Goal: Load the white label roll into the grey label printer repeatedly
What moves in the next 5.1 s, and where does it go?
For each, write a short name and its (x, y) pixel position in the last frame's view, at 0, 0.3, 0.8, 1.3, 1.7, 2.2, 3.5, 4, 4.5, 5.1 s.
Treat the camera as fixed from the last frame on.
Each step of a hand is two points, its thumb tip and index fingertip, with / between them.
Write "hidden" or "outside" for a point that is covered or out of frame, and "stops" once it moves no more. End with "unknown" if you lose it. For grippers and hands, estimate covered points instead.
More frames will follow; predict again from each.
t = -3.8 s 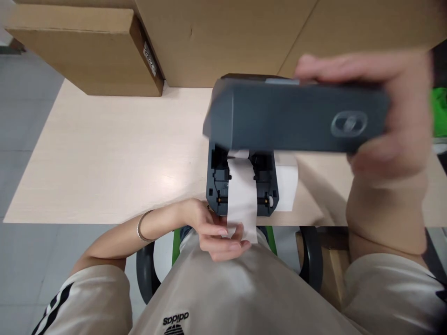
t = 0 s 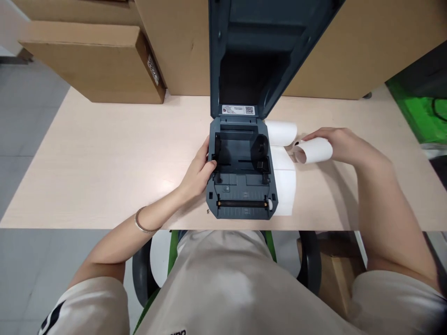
grey label printer's hinged lid: (257, 54) (257, 54) (257, 54) (257, 54) (257, 54) (257, 54) (256, 60) (276, 129) (248, 161) (246, 163)
large white label roll: (281, 133) (281, 133) (280, 131) (318, 144) (245, 147) (238, 148) stops
left hand: (218, 160)/(219, 133) (218, 160)/(220, 133) (219, 158)/(222, 133) (219, 157)/(220, 131) (216, 161)/(220, 132) (216, 162)/(218, 135) (202, 145)/(220, 133) (190, 142)/(217, 135) (201, 166)/(209, 131) (210, 178)/(207, 132)
right hand: (302, 149)/(300, 145) (307, 149)/(298, 141) (273, 145)/(264, 126) (305, 167)/(306, 129) (244, 166)/(238, 136) (234, 160)/(230, 135) (263, 84)/(251, 63) (401, 99)/(272, 113) (262, 216)/(260, 161) (255, 224)/(248, 175)

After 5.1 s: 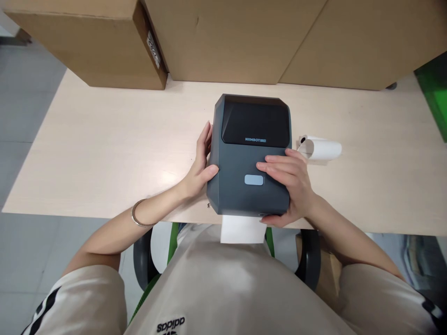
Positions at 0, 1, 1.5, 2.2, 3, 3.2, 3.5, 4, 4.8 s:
grey label printer's hinged lid: (251, 156) (259, 153) (265, 104) (275, 22) stops
large white label roll: (245, 142) (245, 142) (245, 142) (245, 142) (244, 143) (244, 142) (248, 131) (294, 118) (293, 124)
right hand: (257, 221)/(253, 170) (268, 212)/(267, 183) unknown

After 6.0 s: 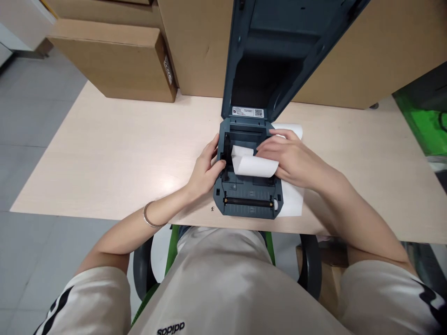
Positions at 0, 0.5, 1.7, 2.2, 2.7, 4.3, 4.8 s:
grey label printer's hinged lid: (276, 54) (276, 54) (276, 54) (276, 54) hidden (309, 101) (286, 79)
left hand: (223, 161)/(221, 132) (224, 160)/(222, 132) (229, 164)/(223, 133) (235, 223)/(247, 244) (237, 230)/(229, 238) (240, 245)/(234, 246) (242, 243)/(242, 244)
right hand: (261, 158)/(253, 163) (248, 189)/(248, 172) (258, 215)/(247, 216) (410, 70)/(343, 61) unknown

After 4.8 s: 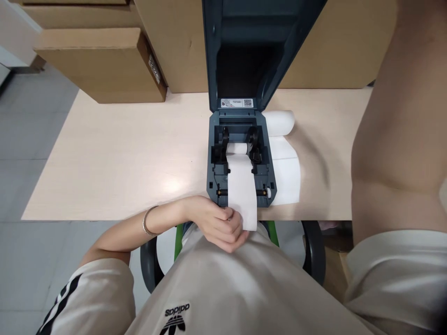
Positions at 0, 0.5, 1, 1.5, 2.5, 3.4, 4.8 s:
grey label printer's hinged lid: (258, 65) (246, 53) stops
small white paper roll: (237, 151) (238, 153) (241, 155) (258, 153) (307, 147) stops
large white label roll: (279, 123) (279, 123) (279, 123) (279, 123) hidden (246, 131) (241, 141)
left hand: (239, 233)/(240, 234) (214, 155)/(204, 132) (219, 153)/(219, 128) (218, 151)/(219, 125) (218, 151)/(220, 125) (216, 154)/(219, 126) (218, 154)/(216, 127)

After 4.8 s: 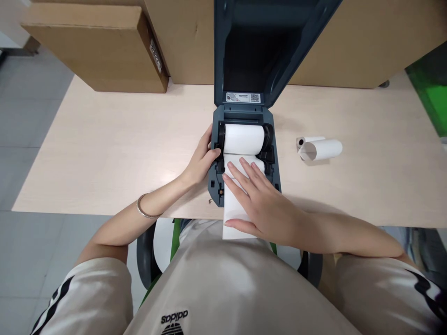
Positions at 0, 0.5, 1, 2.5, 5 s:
grey label printer's hinged lid: (261, 45) (277, 43) (292, 41) (251, 150) (255, 43)
left hand: (220, 151)/(219, 122) (212, 137)/(228, 119) (194, 130)/(223, 122) (212, 135)/(230, 128) (222, 151)/(223, 123)

